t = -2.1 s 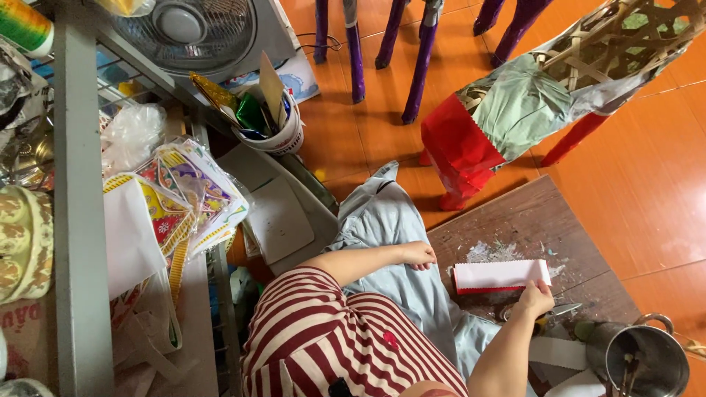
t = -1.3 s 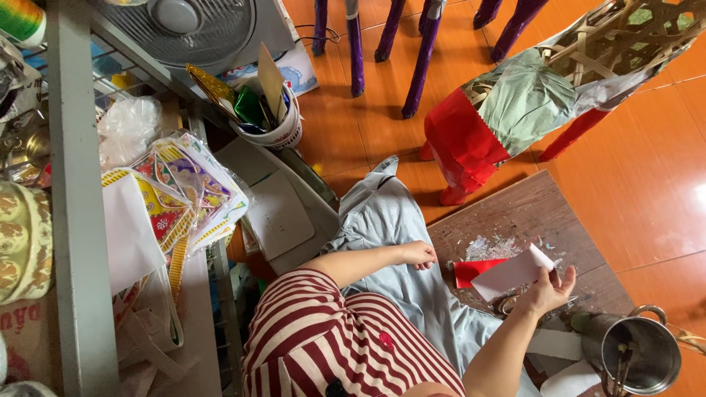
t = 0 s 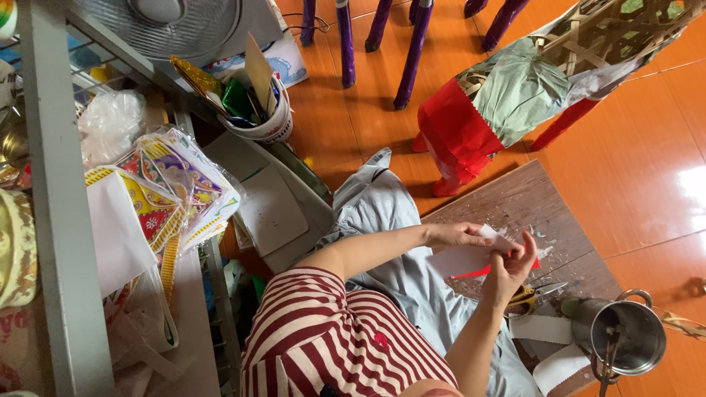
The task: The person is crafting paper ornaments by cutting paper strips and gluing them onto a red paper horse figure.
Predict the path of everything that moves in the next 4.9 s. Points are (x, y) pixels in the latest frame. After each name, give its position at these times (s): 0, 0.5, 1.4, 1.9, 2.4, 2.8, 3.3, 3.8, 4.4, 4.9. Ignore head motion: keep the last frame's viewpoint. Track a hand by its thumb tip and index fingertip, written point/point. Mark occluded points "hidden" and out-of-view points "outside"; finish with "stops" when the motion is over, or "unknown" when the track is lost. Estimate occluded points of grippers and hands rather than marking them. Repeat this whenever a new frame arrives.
red and white serrated paper strip: (472, 255) (471, 250) (468, 241) (466, 244) (457, 244) (453, 257) stops
chopstick glue swab: (610, 353) (610, 353) (602, 352) (588, 349) (531, 345) (482, 267) (465, 267) (446, 302) (481, 280) (502, 275)
left hand: (488, 243)/(495, 245) (494, 237)/(513, 230) (443, 245)/(449, 238) (438, 240)/(444, 233) (439, 248)/(440, 244) (434, 268)/(437, 265) (428, 267)/(433, 273) stops
right hand: (497, 251)/(528, 232) (473, 249)/(514, 227) (559, 361)/(593, 371) (582, 376)/(583, 372) (530, 348)/(528, 340) (470, 302)/(481, 286) (448, 308)/(462, 287) (437, 344)/(444, 327) (463, 315)/(470, 310) (480, 301)/(486, 301)

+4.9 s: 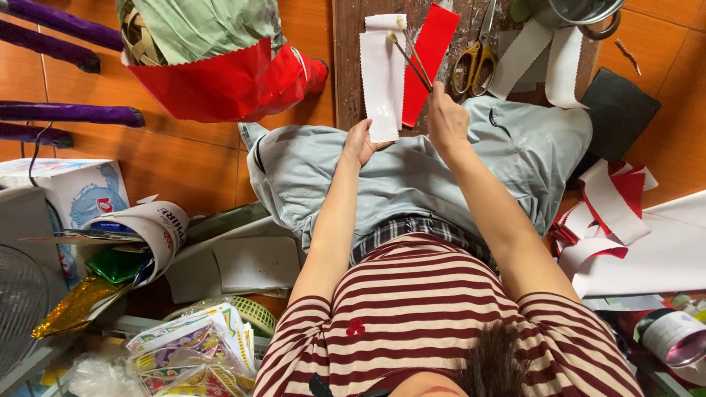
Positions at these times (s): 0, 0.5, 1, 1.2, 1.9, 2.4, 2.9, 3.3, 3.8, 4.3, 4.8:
red and white serrated paper strip: (378, 87) (378, 87) (376, 68) (370, 65) (372, 85) (364, 115) (317, 170) (134, 157) (155, 76) (182, 64) (198, 60)
chopstick glue swab: (413, 63) (403, 78) (414, 76) (403, 123) (559, 26) (548, 77) stops
left hand: (370, 119)/(384, 116) (369, 118)/(383, 116) (361, 79)/(376, 72) (359, 66)/(370, 58) (359, 68)/(373, 57) (349, 87)/(368, 79) (294, 171)/(288, 164) (60, 152)/(74, 155) (53, 38)/(96, 65) (107, 28)/(126, 59) (130, 48)/(152, 26)
right hand: (432, 97)/(436, 90) (421, 109)/(428, 100) (438, 121)/(438, 104) (432, 165)/(426, 146) (560, 49)/(564, 35) (388, 111)/(384, 107) (345, 146)/(334, 121) (267, 87)/(246, 72) (250, 54)/(255, 74) (254, 60)/(270, 74) (261, 62)/(275, 4)

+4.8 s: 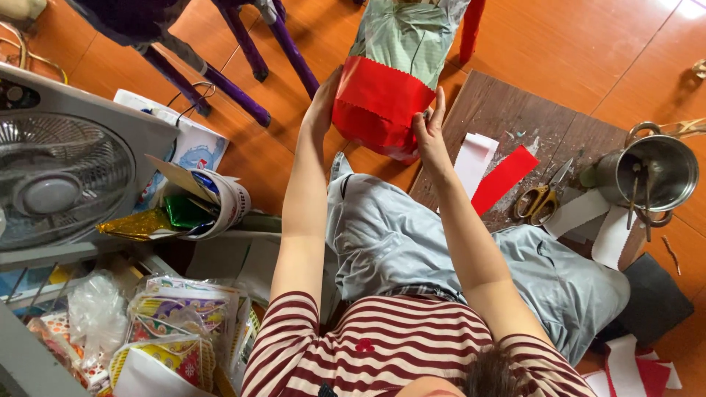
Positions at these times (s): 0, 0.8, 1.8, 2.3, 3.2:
red and white serrated paper strip: (385, 89) (380, 88) (369, 99) stops
white-backed paper strip: (470, 169) (470, 169) (470, 169) (470, 169) (457, 182)
left hand: (337, 67)/(352, 64) (329, 80)/(344, 67) (286, 95)/(303, 85) (430, 211)/(434, 209) (458, 176)/(463, 151)
right hand: (416, 112)/(442, 86) (413, 115)/(427, 82) (455, 153)/(465, 137) (449, 202)/(456, 193) (471, 160)/(474, 155)

